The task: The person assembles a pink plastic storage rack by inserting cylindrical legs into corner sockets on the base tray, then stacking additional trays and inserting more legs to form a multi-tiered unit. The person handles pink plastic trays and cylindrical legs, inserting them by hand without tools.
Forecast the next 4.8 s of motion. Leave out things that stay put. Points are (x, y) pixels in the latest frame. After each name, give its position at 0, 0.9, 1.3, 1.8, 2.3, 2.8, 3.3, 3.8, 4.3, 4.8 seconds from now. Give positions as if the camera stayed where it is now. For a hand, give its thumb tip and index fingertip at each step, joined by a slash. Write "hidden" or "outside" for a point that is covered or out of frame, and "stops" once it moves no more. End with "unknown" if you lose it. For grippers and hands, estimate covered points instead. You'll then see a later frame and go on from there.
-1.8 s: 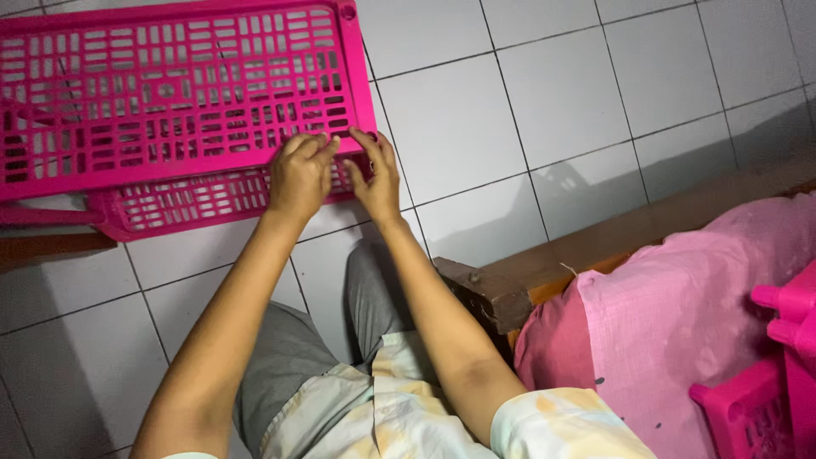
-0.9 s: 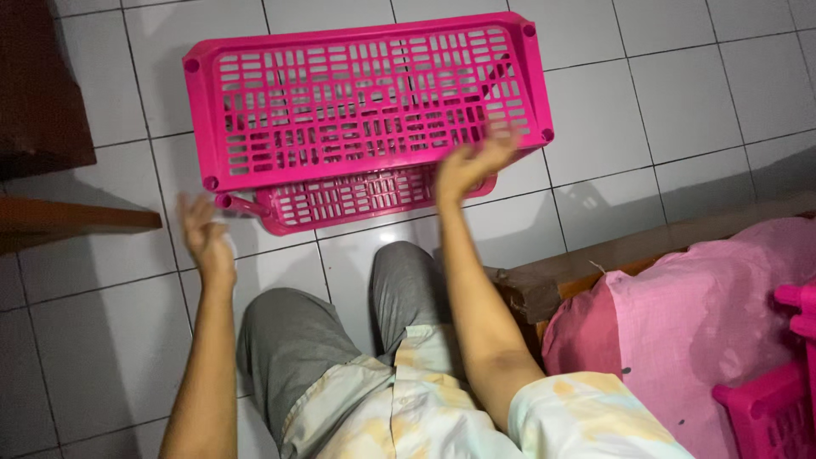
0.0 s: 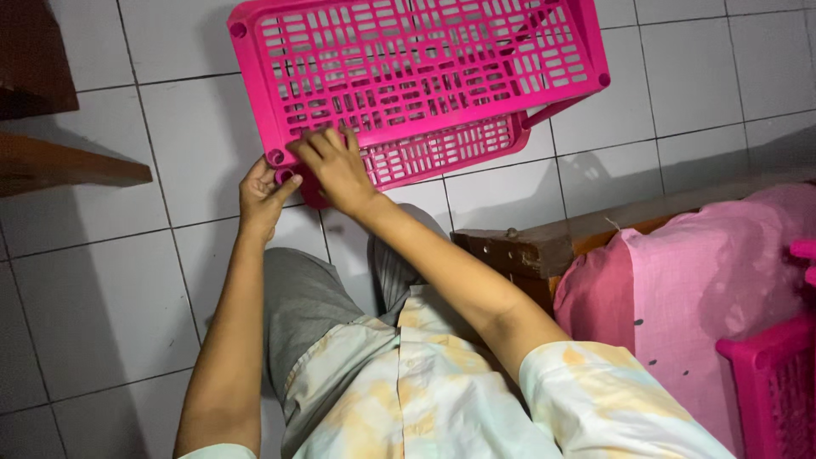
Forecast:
pink plastic tray rack: (423, 70) (423, 78) (441, 70) (447, 53) (445, 50) (423, 52) (424, 57) (427, 57) (426, 56) (422, 50)
left hand: (299, 180)/(286, 148) (287, 187)/(282, 156) (315, 186)/(315, 166) (281, 110)/(258, 75) (282, 103)/(272, 76) (264, 121)/(249, 96) (269, 115)/(257, 98) (272, 123)/(259, 110) (269, 124)/(265, 104) (257, 128)/(254, 106)
right hand: (315, 173)/(293, 145) (318, 182)/(296, 159) (327, 161)/(334, 160) (280, 115)/(286, 89) (281, 121)/(262, 59) (275, 154)/(247, 90) (281, 154)/(253, 95) (275, 149)/(256, 95) (273, 153)/(254, 98) (267, 151)/(248, 95)

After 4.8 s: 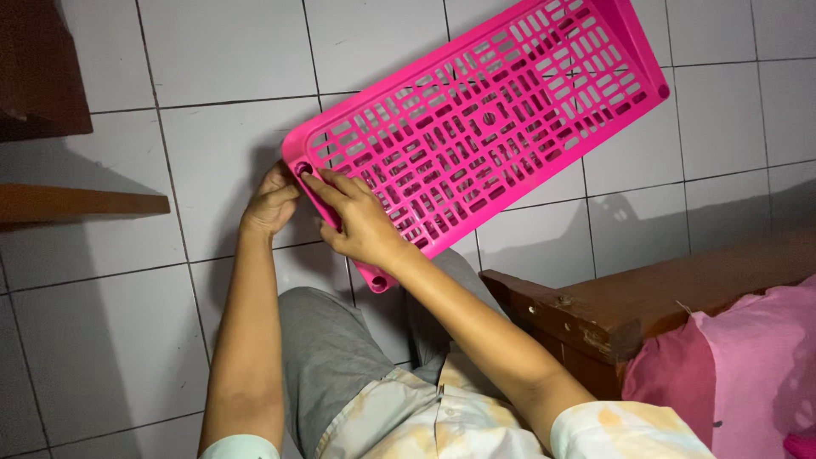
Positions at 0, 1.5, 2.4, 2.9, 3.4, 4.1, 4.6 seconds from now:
pink plastic tray rack: (483, 125) (489, 119) (481, 126) (398, 139) (385, 147) (376, 151) (354, 153)
left hand: (302, 186)/(300, 164) (296, 180)/(274, 144) (381, 230)/(313, 198) (246, 176)/(185, 162) (334, 212)/(293, 181) (298, 230)/(266, 195) outside
right hand: (322, 228)/(308, 174) (324, 223)/(306, 169) (497, 166)/(508, 138) (413, 218)/(416, 175) (418, 220)/(440, 164) (374, 219)/(381, 162) outside

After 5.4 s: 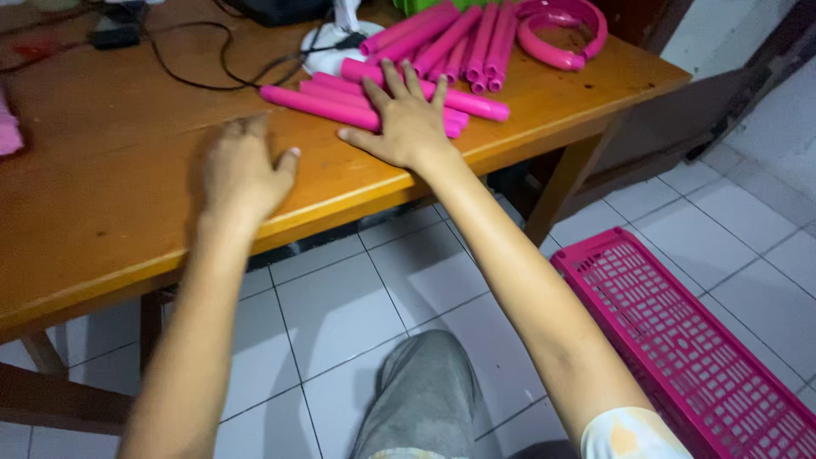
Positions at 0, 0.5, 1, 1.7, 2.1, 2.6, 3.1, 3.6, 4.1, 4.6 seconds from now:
pink cylindrical leg: (427, 91) (427, 91) (427, 91) (427, 91) (422, 96) (418, 94) (392, 109) (583, 239) (713, 293) (754, 280)
pink cylindrical leg: (389, 99) (389, 99) (389, 99) (389, 99) (389, 99) (381, 105) (353, 102) (524, 224) (598, 288) (612, 267)
pink cylindrical leg: (376, 108) (376, 109) (355, 113) (241, 134) (266, 144) (267, 139) (313, 146) (505, 222) (584, 286) (597, 257)
pink cylindrical leg: (351, 113) (359, 117) (349, 126) (236, 153) (240, 155) (241, 150) (293, 162) (482, 228) (571, 288) (584, 256)
left hand: (293, 150)/(259, 119) (295, 155)/(269, 135) (302, 144)/(282, 153) (228, 111)/(261, 110) (258, 118)/(258, 121) (255, 114)/(256, 115) (313, 121)/(328, 118) (516, 206)/(523, 204) (601, 277)/(604, 275) (616, 258)/(612, 258)
right hand: (345, 138)/(369, 80) (361, 137)/(371, 88) (351, 145)/(349, 105) (294, 130)/(283, 99) (370, 117)/(374, 74) (373, 117)/(372, 87) (350, 95)/(347, 78) (576, 191)/(560, 193) (720, 278)/(728, 276) (712, 276)/(697, 274)

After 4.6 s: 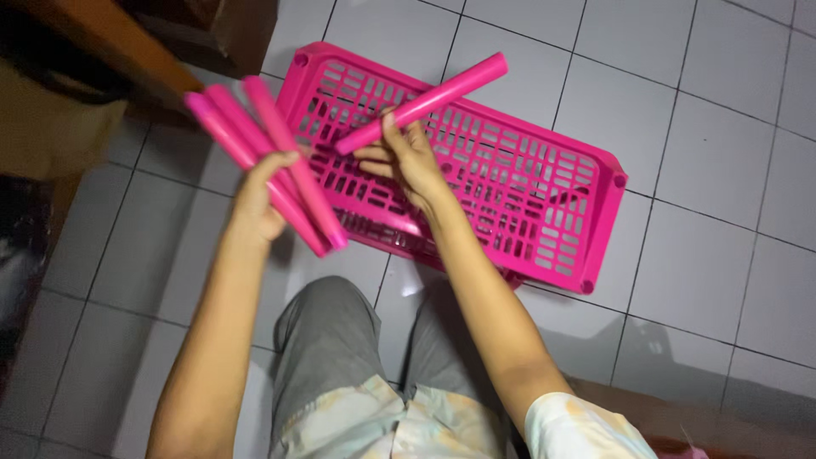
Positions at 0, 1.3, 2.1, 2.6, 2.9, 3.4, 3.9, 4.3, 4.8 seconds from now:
pink cylindrical leg: (422, 103) (415, 27) (362, 39) (357, 37) (356, 44) stops
pink cylindrical leg: (297, 163) (328, 148) (331, 161) (328, 145) (342, 165) (369, 164) (411, 142) (389, 133) (346, 188)
pink cylindrical leg: (270, 166) (320, 191) (322, 197) (304, 178) (316, 200) (331, 201) (295, 212) (305, 220) (312, 223)
pink cylindrical leg: (256, 173) (298, 185) (301, 198) (291, 189) (297, 207) (310, 211) (278, 220) (292, 228) (297, 230)
left hand: (288, 155)/(296, 146) (311, 172)/(326, 176) (316, 178)/(330, 182) (322, 173)/(319, 165) (328, 189)/(330, 179) (356, 213)/(348, 195) (312, 204)/(308, 195) (322, 212)/(320, 203) (319, 220)/(324, 205)
right hand: (388, 118)/(383, 115) (368, 98)/(381, 65) (359, 114)/(364, 82) (357, 111)/(375, 81) (368, 199)/(352, 174) (364, 274)/(352, 252) (346, 186)/(353, 166) (338, 195)/(342, 174) (339, 207)/(336, 191)

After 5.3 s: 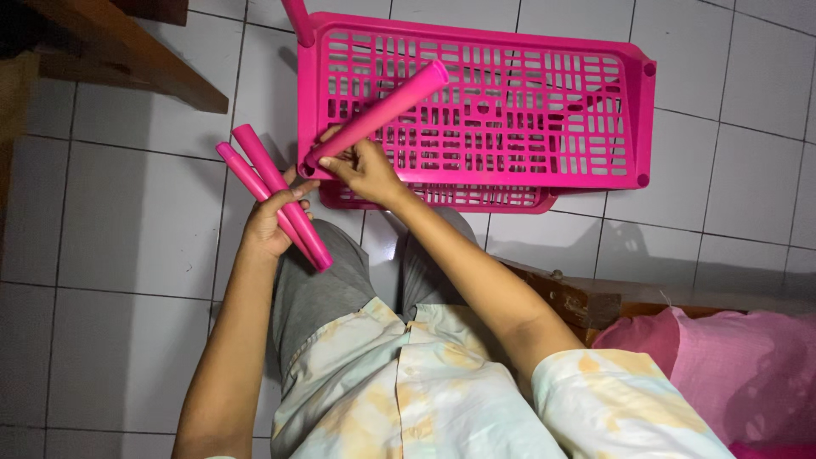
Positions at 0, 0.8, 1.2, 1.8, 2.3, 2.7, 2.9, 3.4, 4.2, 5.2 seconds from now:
pink plastic tray rack: (479, 111) (479, 111) (479, 111) (479, 111) (479, 111) (482, 106) (466, 97) (399, 79) (401, 85) (393, 89)
pink cylindrical leg: (375, 117) (335, 149) (324, 168) (275, 146) (237, 99) stops
pink cylindrical leg: (283, 196) (283, 192) (286, 191) (288, 197) (287, 194) (265, 151) (272, 167) (378, 148) (688, 70) (656, 20)
pink cylindrical leg: (270, 207) (268, 199) (268, 200) (272, 203) (271, 201) (256, 166) (266, 188) (353, 146) (411, 145) (427, 124)
left hand: (296, 194)/(298, 166) (299, 193)/(295, 164) (299, 191)/(296, 170) (300, 193)/(294, 176) (292, 186)/(289, 158) (270, 144)/(265, 117) (284, 156)/(272, 140) (387, 136)/(391, 131) (441, 137)/(430, 102) (458, 115)/(439, 79)
right hand: (322, 162)/(321, 140) (311, 171)/(312, 156) (312, 177)/(311, 158) (304, 172)/(308, 154) (329, 191)/(325, 140) (449, 176)/(458, 142) (429, 167)/(433, 140) (399, 141)/(386, 126) (594, 74)/(600, 72) (577, 45)/(593, 35)

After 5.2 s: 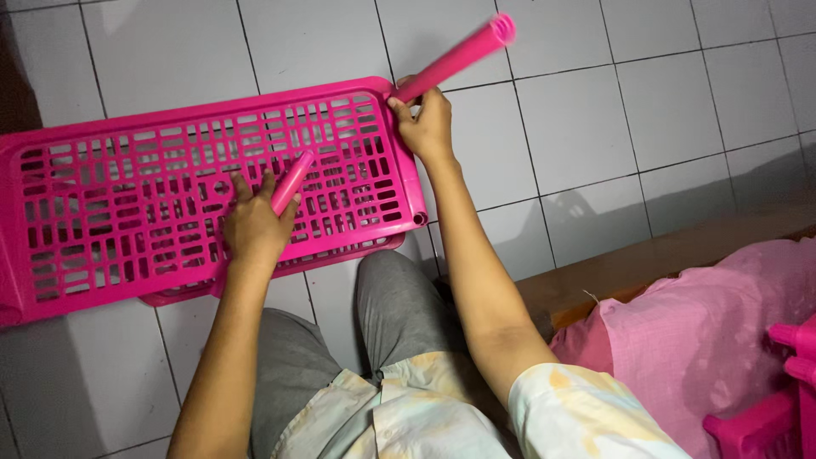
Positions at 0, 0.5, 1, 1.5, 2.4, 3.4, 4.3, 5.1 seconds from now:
pink plastic tray rack: (219, 194) (222, 194) (222, 196) (225, 202) (253, 191) (252, 188) (228, 191) (286, 190)
pink cylindrical leg: (450, 62) (411, 53) (432, 95) stops
pink cylindrical leg: (268, 217) (271, 221) (281, 208) (343, 202) (506, 184) (469, 182) (434, 181) (496, 172)
left hand: (297, 198)/(267, 169) (301, 201)/(272, 171) (287, 181)/(299, 193) (315, 187)/(327, 182) (412, 225)/(384, 175) (387, 226)/(378, 183) (383, 224)/(374, 183) (294, 274)/(264, 228)
right hand: (389, 101)/(402, 88) (387, 109)/(403, 101) (393, 120)/(426, 99) (401, 225)/(391, 206) (453, 183)/(462, 173) (423, 206)/(443, 184) (413, 204)/(431, 196) (458, 195)/(479, 185)

